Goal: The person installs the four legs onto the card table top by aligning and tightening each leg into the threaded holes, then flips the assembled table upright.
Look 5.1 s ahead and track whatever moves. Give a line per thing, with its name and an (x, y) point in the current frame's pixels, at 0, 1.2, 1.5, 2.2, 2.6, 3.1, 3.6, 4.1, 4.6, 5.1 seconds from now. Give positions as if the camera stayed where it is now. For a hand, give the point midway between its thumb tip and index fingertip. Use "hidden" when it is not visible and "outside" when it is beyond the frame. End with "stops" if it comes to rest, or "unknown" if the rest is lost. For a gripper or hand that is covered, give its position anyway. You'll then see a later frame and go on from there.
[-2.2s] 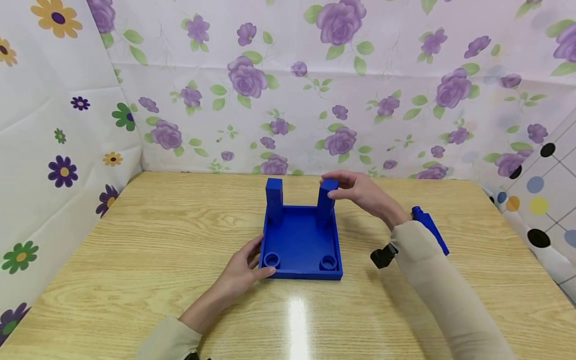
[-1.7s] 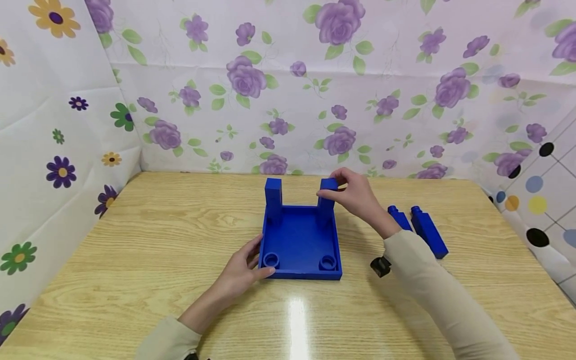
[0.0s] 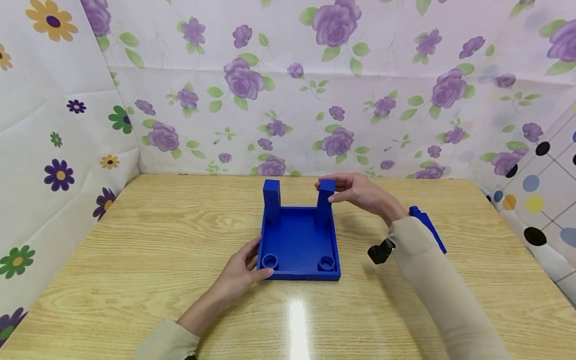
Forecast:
right hand: (319, 190) (319, 186) (320, 186) (317, 189) (317, 190) (318, 190) (319, 186) (373, 204) (399, 228) (396, 235)

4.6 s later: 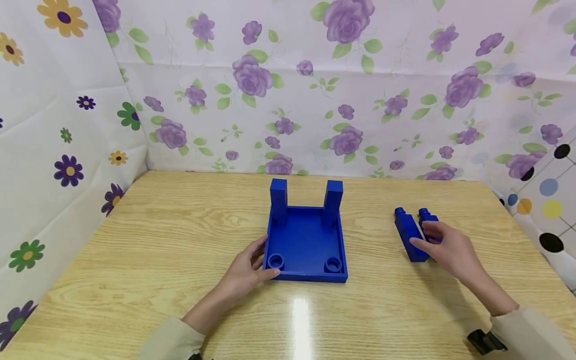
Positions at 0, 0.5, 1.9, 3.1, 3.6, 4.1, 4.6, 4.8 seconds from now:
blue table leg: (410, 235) (411, 234) (388, 218) (298, 233) (273, 244) (270, 250) stops
right hand: (409, 230) (405, 238) (400, 201) (289, 209) (264, 219) (260, 230) (266, 229) (267, 230)

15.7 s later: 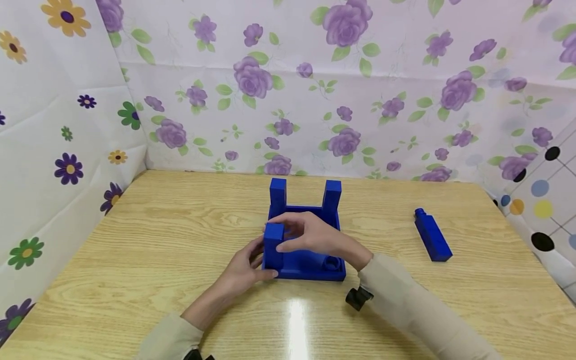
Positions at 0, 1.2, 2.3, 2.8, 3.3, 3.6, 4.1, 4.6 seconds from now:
right hand: (269, 235) (265, 241) (267, 236) (264, 239) (266, 240) (265, 238) (299, 232) (404, 213)

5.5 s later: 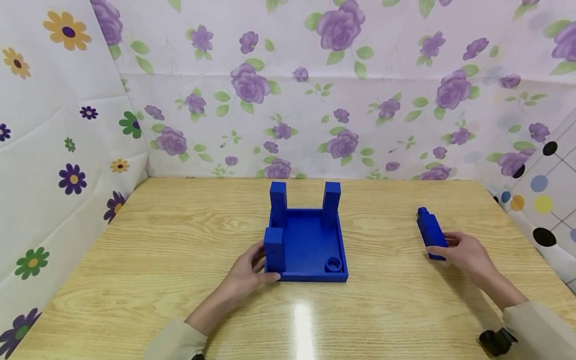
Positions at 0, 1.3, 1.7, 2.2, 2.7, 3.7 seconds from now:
blue table leg: (432, 234) (400, 225) (393, 222) (358, 234) (341, 245) (334, 245)
right hand: (428, 240) (409, 218) (402, 207) (354, 215) (332, 229) (332, 232)

